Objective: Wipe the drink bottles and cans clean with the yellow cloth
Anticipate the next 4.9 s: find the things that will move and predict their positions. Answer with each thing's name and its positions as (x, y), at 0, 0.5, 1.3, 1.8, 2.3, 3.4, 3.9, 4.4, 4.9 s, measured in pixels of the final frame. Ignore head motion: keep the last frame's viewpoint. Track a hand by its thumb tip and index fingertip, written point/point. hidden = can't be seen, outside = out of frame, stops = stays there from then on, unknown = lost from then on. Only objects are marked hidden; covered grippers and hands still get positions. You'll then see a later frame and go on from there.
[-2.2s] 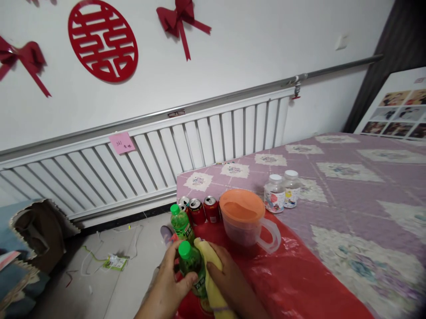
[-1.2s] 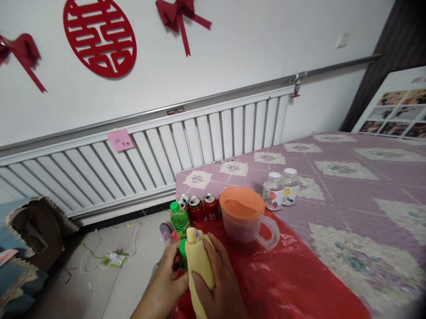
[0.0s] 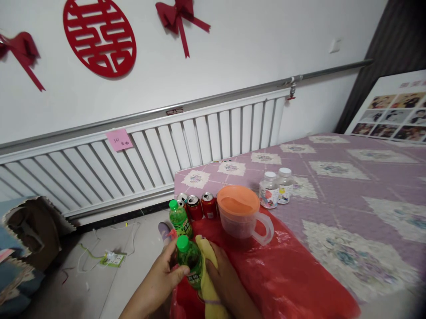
green plastic drink bottle: (190, 261) (189, 261) (186, 260) (193, 267) (191, 265) (194, 270) (193, 270) (192, 267) (191, 264)
yellow cloth: (210, 277) (204, 271) (203, 272) (213, 282) (208, 272) (214, 283) (213, 281) (208, 274) (212, 277)
right hand: (207, 259)/(204, 238) (204, 260)/(207, 237) (205, 267)/(204, 239) (211, 269)/(204, 244) (210, 267)/(206, 239) (214, 275)/(205, 253) (211, 271)/(205, 246) (210, 269)/(205, 242) (213, 272)/(207, 246)

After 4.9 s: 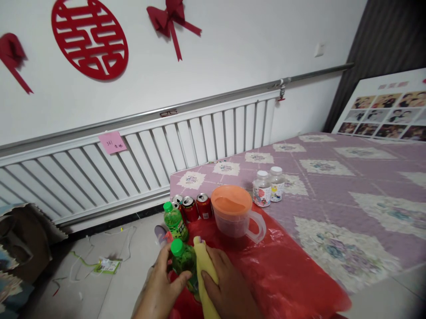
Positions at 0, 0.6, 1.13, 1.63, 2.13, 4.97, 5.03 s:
green plastic drink bottle: (186, 265) (182, 261) (183, 261) (178, 254) (185, 267) hidden (185, 265)
yellow cloth: (206, 277) (204, 281) (204, 281) (199, 290) (207, 276) (203, 285) (203, 285)
left hand: (185, 269)/(176, 242) (183, 260)/(172, 239) (185, 259)/(172, 237) (179, 250)/(170, 234) (185, 270)/(179, 239) unknown
right hand: (208, 271)/(202, 246) (206, 277)/(200, 251) (208, 275)/(201, 251) (206, 296)/(193, 266) (209, 268)/(201, 245) (203, 271)/(195, 246) (203, 270)/(196, 246)

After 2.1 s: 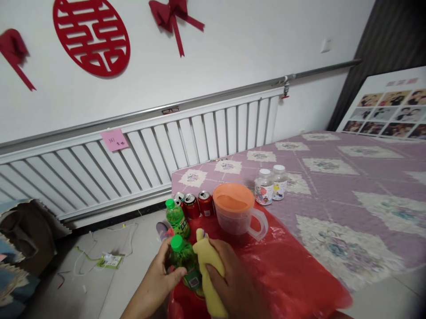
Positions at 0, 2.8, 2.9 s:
yellow cloth: (210, 272) (205, 281) (205, 281)

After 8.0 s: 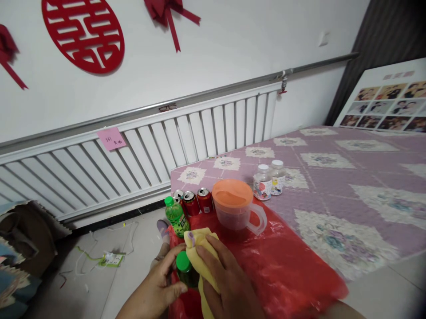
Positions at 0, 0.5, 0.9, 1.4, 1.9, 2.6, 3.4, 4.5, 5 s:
green plastic drink bottle: (188, 272) (188, 266) (187, 264) (177, 252) (172, 250) (175, 256) (181, 271) (181, 267) (184, 272)
yellow cloth: (202, 264) (207, 275) (209, 280) (198, 274) (192, 273) (198, 275) (197, 266) (200, 264) (205, 262)
left hand: (188, 285)/(189, 245) (183, 278)/(187, 245) (182, 270)/(183, 240) (175, 252)/(168, 235) (173, 251)/(166, 234) (171, 255)/(166, 236) (184, 283)/(181, 248) (183, 265)/(172, 238) unknown
right hand: (209, 273)/(193, 245) (209, 268)/(196, 240) (210, 267)/(199, 242) (203, 267)/(195, 241) (197, 274)/(186, 246) (203, 276)/(190, 250) (209, 281)/(187, 254) (208, 276)/(189, 251) (213, 268)/(194, 245)

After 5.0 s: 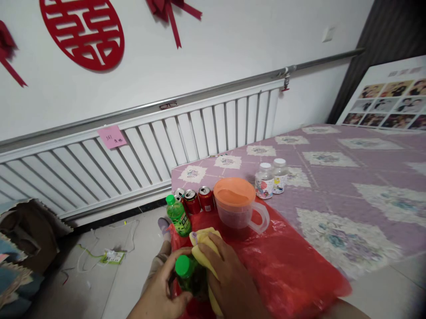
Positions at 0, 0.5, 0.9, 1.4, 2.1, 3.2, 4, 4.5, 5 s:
green plastic drink bottle: (187, 271) (190, 276) (187, 269) (182, 263) (179, 259) (180, 267) (180, 268) (179, 267) (187, 273)
yellow cloth: (208, 261) (205, 259) (204, 265) (206, 277) (206, 277) (204, 277) (204, 277) (198, 266) (209, 262)
right hand: (215, 266)/(196, 244) (211, 269)/(192, 249) (209, 270)/(193, 247) (208, 269)/(195, 246) (208, 268)/(196, 245) (206, 269)/(193, 245) (206, 270)/(192, 246) (205, 277)/(188, 254) (212, 263)/(195, 245)

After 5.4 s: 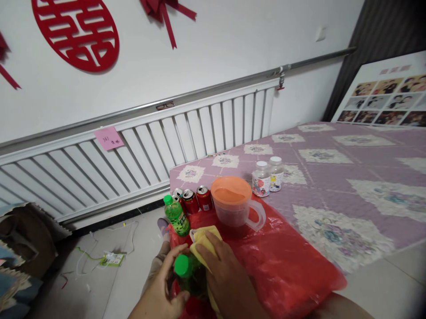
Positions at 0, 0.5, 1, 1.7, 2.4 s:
green plastic drink bottle: (192, 276) (188, 272) (182, 262) (172, 256) (169, 254)
yellow cloth: (206, 257) (202, 258) (202, 264) (193, 268) (190, 266)
left hand: (189, 289)/(185, 247) (190, 284)/(187, 250) (182, 266)/(174, 242) (175, 256)/(168, 238) (173, 253)/(165, 241)
right hand: (212, 263)/(193, 246) (208, 265)/(189, 250) (207, 265)/(190, 245) (198, 270)/(182, 249) (193, 271)/(178, 253)

